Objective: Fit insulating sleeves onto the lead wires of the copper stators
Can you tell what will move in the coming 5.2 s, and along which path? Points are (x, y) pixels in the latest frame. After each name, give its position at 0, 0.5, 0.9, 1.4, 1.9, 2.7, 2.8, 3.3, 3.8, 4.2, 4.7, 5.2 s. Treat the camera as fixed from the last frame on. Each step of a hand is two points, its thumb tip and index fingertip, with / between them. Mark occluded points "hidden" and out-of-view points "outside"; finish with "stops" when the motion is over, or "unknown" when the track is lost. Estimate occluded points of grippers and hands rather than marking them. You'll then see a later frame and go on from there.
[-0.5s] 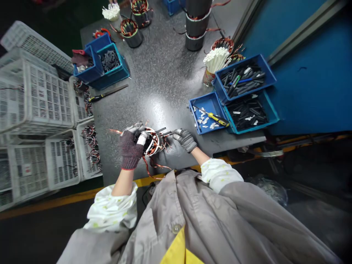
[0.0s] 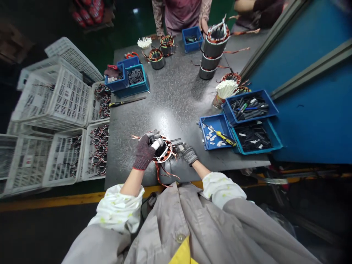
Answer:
copper-wound stator with lead wires: (161, 149) (162, 151) (156, 150) (156, 152) (155, 152) (155, 152) (155, 153) (156, 152) (157, 151) (154, 153) (158, 152) (152, 150)
left hand: (160, 141)/(158, 137) (160, 140)/(158, 137) (156, 158)/(160, 150) (161, 162)/(160, 161) (147, 148)/(148, 151) (149, 147)/(150, 149) (149, 147)/(150, 149) (149, 149)/(149, 149) (152, 145)/(153, 138) (142, 145)/(140, 141) (173, 163)/(168, 155) (165, 158)/(163, 158)
right hand: (179, 144)/(178, 146) (143, 125)/(140, 123) (166, 154)/(164, 151) (160, 155)/(166, 153) (157, 160)/(157, 160) (160, 159)/(159, 160) (162, 152)/(161, 153) (163, 157)/(164, 158) (177, 145)/(174, 144) (150, 145)/(151, 140) (157, 129)/(159, 127) (179, 103)/(176, 111)

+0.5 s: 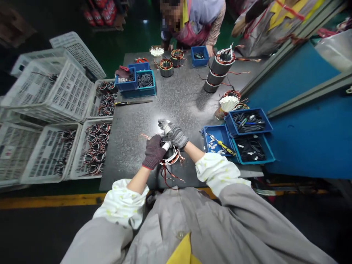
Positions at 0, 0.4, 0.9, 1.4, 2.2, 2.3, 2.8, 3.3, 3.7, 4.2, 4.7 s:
copper-wound stator with lead wires: (169, 153) (166, 150) (165, 152) (164, 152) (164, 152) (164, 153) (165, 153) (165, 151) (163, 153) (166, 152) (161, 150)
left hand: (167, 142)/(165, 138) (165, 159)/(168, 151) (168, 163)/(166, 162) (155, 148)/(154, 151) (157, 147)/(156, 149) (157, 147)/(157, 149) (156, 149)/(156, 149) (160, 145)/(161, 139) (151, 144)/(149, 140) (179, 165)/(174, 157) (173, 159)/(170, 159)
right hand: (153, 125)/(150, 123) (176, 155)/(172, 152) (168, 156)/(172, 155) (166, 160)/(164, 161) (168, 160)/(166, 161) (171, 153)/(169, 154) (171, 158)/(170, 159) (187, 147)/(182, 147) (158, 145)/(159, 141) (169, 131)/(170, 128) (194, 108)/(189, 115)

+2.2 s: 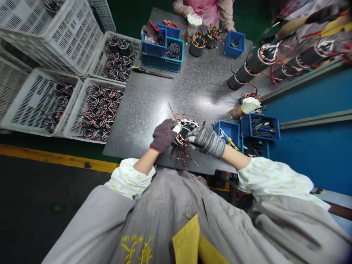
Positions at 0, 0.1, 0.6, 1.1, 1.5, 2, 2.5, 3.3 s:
copper-wound stator with lead wires: (186, 132) (186, 133) (187, 133) (187, 132) (186, 133) (187, 133) (186, 129) (144, 124)
left hand: (179, 126)/(175, 128) (179, 126)/(175, 128) (177, 127)/(175, 127) (181, 125)/(182, 119) (175, 121)/(172, 116) (195, 148)/(191, 140) (192, 141)/(188, 140) (178, 132)/(175, 130)
right hand: (189, 140)/(185, 141) (194, 134)/(190, 135) (191, 139)/(187, 140) (212, 133)/(204, 132) (180, 124)/(179, 120) (199, 112)/(197, 110) (235, 96)/(226, 102) (185, 131)/(184, 127)

